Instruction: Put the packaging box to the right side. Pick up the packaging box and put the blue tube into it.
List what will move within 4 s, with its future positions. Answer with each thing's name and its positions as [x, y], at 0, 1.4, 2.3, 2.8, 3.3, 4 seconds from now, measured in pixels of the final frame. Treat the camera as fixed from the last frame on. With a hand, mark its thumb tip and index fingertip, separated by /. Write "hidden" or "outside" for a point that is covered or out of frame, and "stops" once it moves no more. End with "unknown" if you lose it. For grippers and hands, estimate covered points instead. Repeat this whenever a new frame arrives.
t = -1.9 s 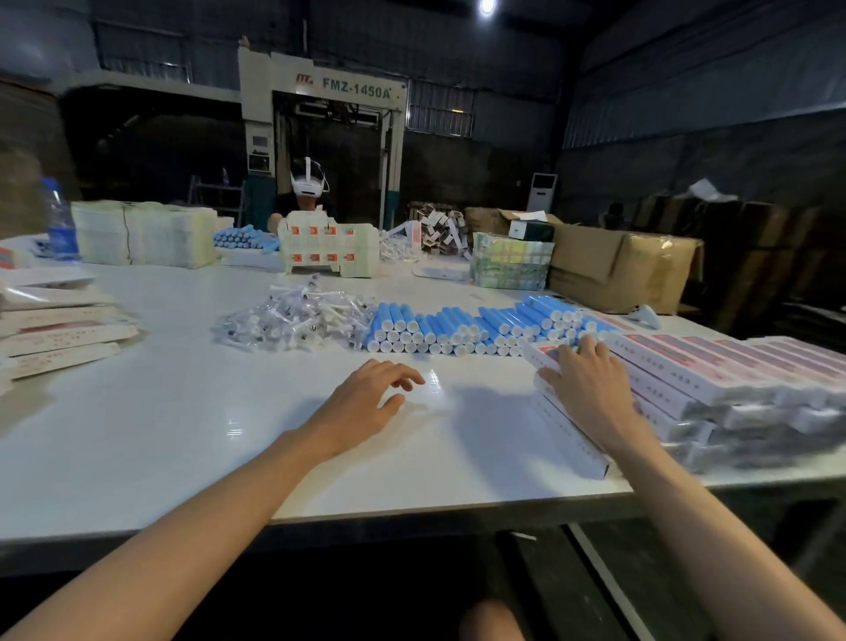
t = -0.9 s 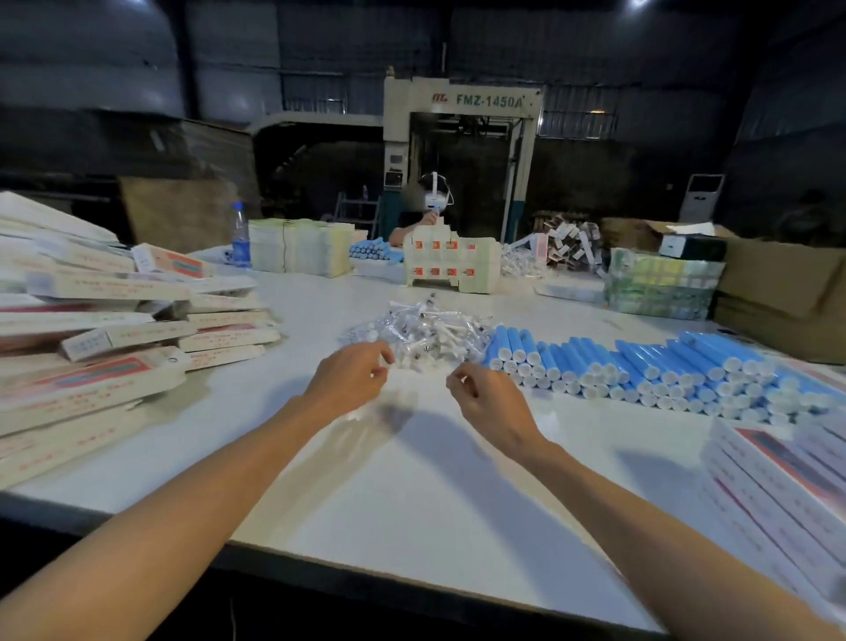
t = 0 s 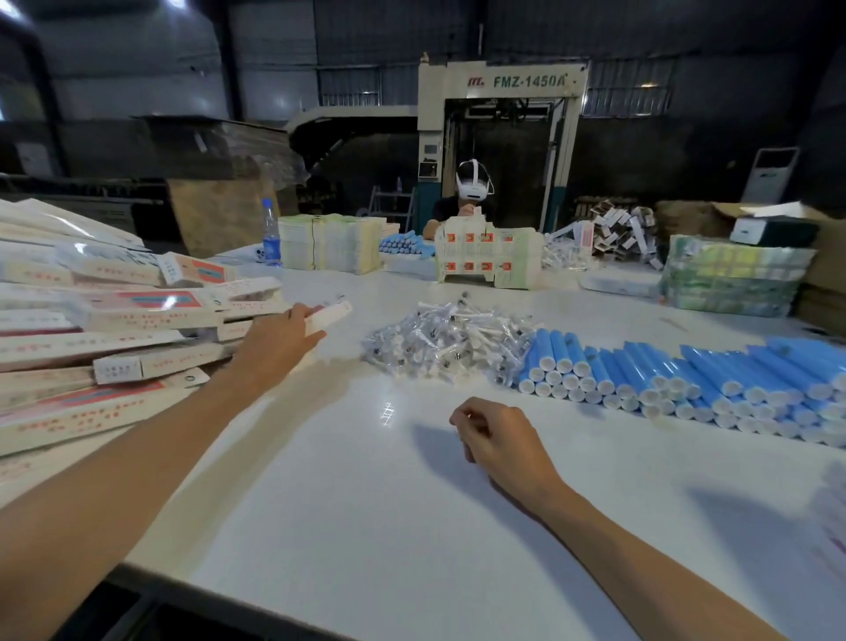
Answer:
white and pink packaging box: [291, 328] [512, 400] [507, 409] [477, 393] [427, 379] [493, 398]
blue tube: hidden [642, 366] [551, 286] hidden hidden hidden
left hand: [321, 332]/[304, 317] [515, 376]/[518, 371] [519, 374]/[520, 374] [478, 361]/[479, 362] [423, 348]/[424, 347] [503, 369]/[498, 360]
right hand: [465, 419]/[460, 434] [641, 414]/[656, 363] [539, 301]/[560, 225] [525, 322]/[515, 314] [439, 361]/[425, 340] [571, 278]/[588, 260]

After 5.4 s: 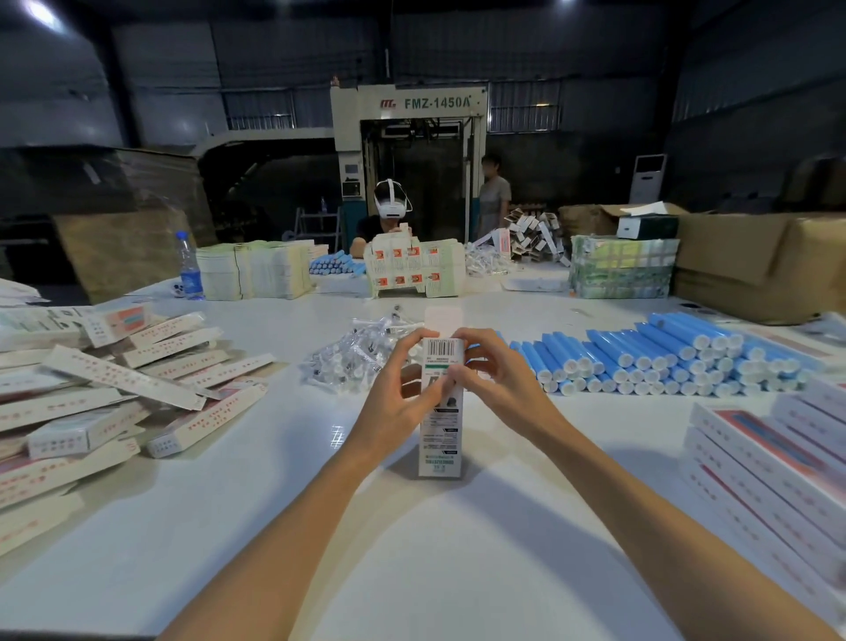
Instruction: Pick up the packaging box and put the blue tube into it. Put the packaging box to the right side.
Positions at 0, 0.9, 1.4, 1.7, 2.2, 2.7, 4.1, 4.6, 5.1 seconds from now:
white and pink packaging box: [442, 407] [446, 409] [445, 408] [444, 409] [443, 410] [454, 409] [778, 427] stops
white and pink packaging box: [208, 419] [208, 419] [208, 419] [208, 419] [208, 419] [208, 419] [208, 419] [202, 411] [229, 380]
left hand: [454, 372]/[434, 332] [456, 383]/[439, 337] [463, 380]/[427, 331] [458, 380]/[421, 326] [455, 381]/[434, 341] [449, 377]/[426, 342] [439, 408]/[454, 405] [257, 387]/[235, 377] [280, 366]/[264, 372]
right hand: [454, 366]/[450, 341] [462, 323]/[460, 326] [456, 336]/[457, 334] [454, 337]/[453, 336] [457, 351]/[453, 340] [461, 371]/[457, 352] [504, 386]/[496, 393] [443, 415]/[433, 421] [443, 413]/[432, 419]

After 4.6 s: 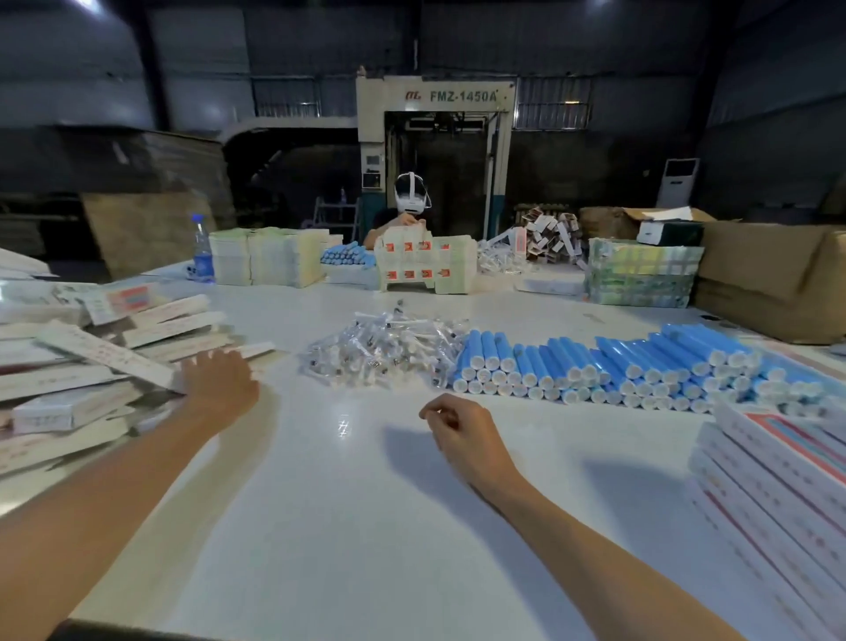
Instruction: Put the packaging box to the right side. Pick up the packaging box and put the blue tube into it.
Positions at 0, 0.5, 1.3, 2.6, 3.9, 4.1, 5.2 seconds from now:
white and pink packaging box: [192, 395] [219, 366] [429, 402] [431, 405] [362, 391] [363, 390] [456, 409]
left hand: [249, 374]/[229, 363] [273, 355]/[258, 360] [430, 367]/[435, 357] [437, 370]/[439, 353] [357, 361]/[362, 351] [357, 361]/[363, 350] [464, 369]/[467, 361]
right hand: [433, 417]/[422, 422] [433, 415]/[420, 420] [494, 377]/[488, 362] [548, 315]/[603, 265] [450, 354]/[436, 341] [446, 354]/[443, 337] [518, 280]/[528, 260]

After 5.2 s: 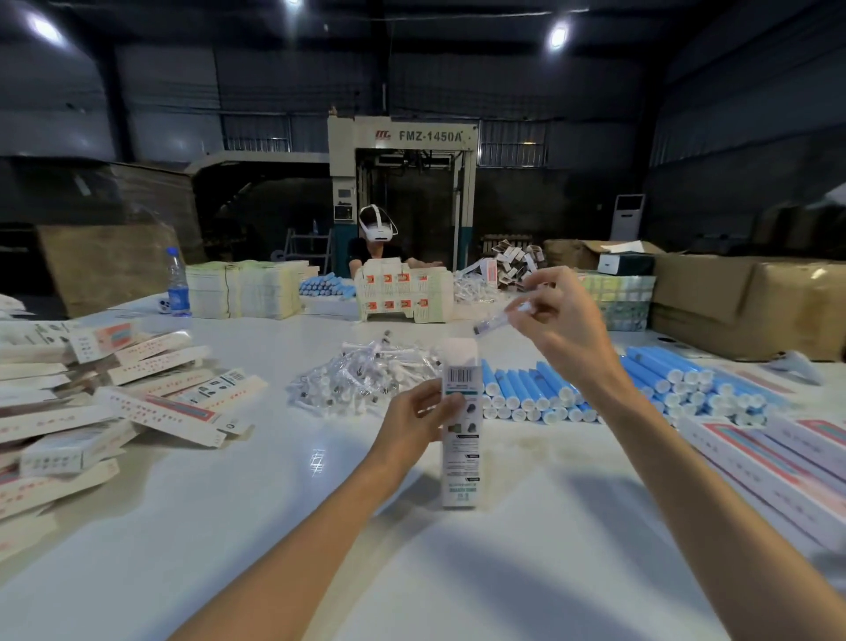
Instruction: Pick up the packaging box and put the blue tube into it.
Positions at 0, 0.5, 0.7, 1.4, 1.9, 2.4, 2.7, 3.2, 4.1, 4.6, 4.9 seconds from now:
white and pink packaging box: [461, 431] [463, 436] [462, 435] [465, 435] [466, 439] [463, 441] [463, 443] [463, 443] [462, 445] [509, 452] [718, 408]
small white part in clear wrapper: [504, 319] [463, 350] hidden hidden hidden hidden hidden hidden hidden hidden hidden
left hand: [461, 394]/[462, 386] [462, 396]/[463, 385] [461, 396]/[462, 385] [463, 395]/[457, 353] [465, 396]/[465, 367] [463, 396]/[462, 360] [462, 395]/[461, 361] [465, 401]/[441, 359] [461, 402]/[456, 369] [484, 408]/[471, 376] [516, 450]/[523, 421]
right hand: [508, 312]/[517, 294] [454, 349]/[449, 342] [453, 354]/[453, 351] [470, 388]/[470, 359] [492, 356]/[489, 350] [479, 356]/[479, 361] [474, 362]/[472, 365] [471, 368]/[470, 366] [475, 391]/[471, 364] [506, 420]/[480, 431] [679, 398]/[674, 374]

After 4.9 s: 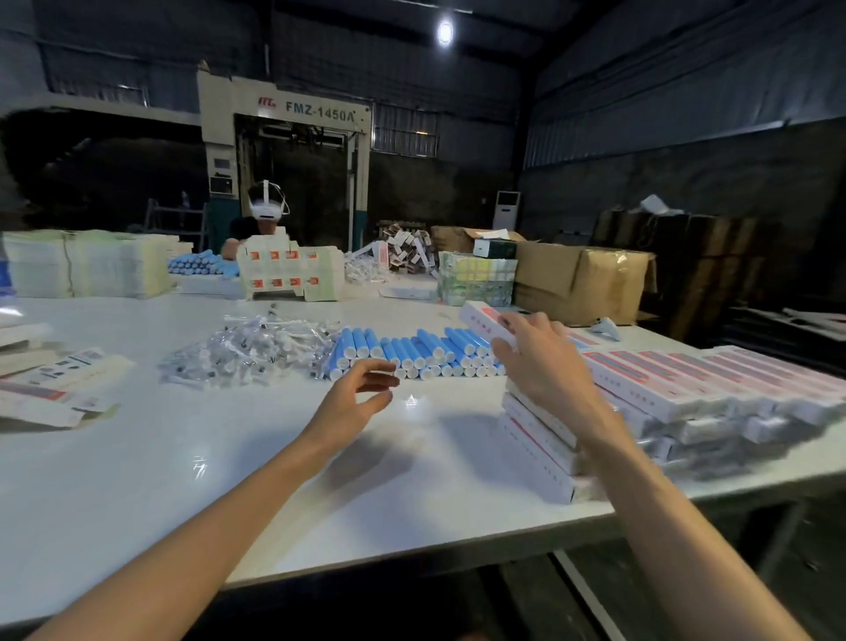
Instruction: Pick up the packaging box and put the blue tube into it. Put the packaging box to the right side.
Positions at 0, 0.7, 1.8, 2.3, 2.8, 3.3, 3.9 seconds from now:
white and pink packaging box: [522, 341] [603, 373] hidden hidden hidden [554, 351] [554, 351]
white and pink packaging box: [29, 404] [29, 404] outside [136, 328] [296, 362] [292, 366] [284, 365]
blue tube: hidden hidden hidden hidden [371, 340] [369, 312] [329, 287]
left hand: [388, 392]/[393, 368] [368, 412]/[396, 408] [72, 412]/[82, 363] [182, 339]/[161, 335] [309, 355]/[297, 345] [320, 356]/[308, 340] [315, 349]/[304, 334]
right hand: [501, 338]/[502, 322] [587, 373]/[595, 361] [360, 397]/[342, 385] [371, 366]/[361, 354] [381, 344]/[379, 352] [367, 313]/[395, 272] [321, 297]/[337, 240]

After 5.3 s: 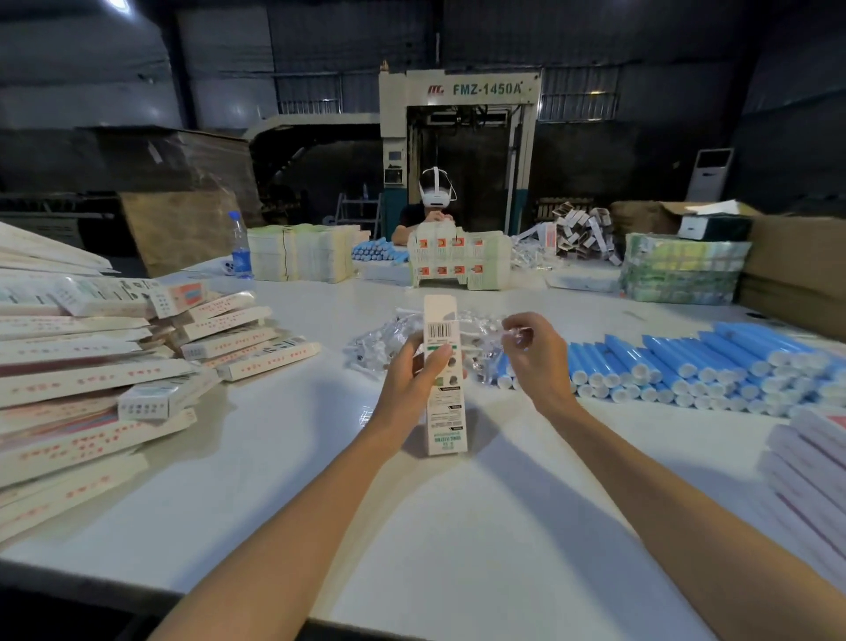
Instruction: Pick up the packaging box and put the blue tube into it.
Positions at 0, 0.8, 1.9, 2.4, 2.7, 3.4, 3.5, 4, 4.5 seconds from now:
white and pink packaging box: [444, 381] [479, 393] stops
small white part in clear wrapper: [500, 341] [490, 311] hidden hidden hidden hidden hidden hidden hidden
left hand: [448, 346]/[442, 333] [489, 359]/[485, 341] [489, 363]/[481, 330] [487, 362]/[479, 326] [488, 361]/[477, 325] [493, 365]/[469, 317] [491, 366]/[472, 322] [486, 363]/[474, 331] [485, 364]/[478, 328]
right hand: [510, 337]/[506, 324] [482, 316]/[479, 313] [498, 350]/[488, 340] [495, 317]/[494, 311] [496, 320]/[492, 317] [491, 332]/[486, 326] [491, 332]/[484, 325] [494, 345]/[485, 327] [498, 345]/[490, 328]

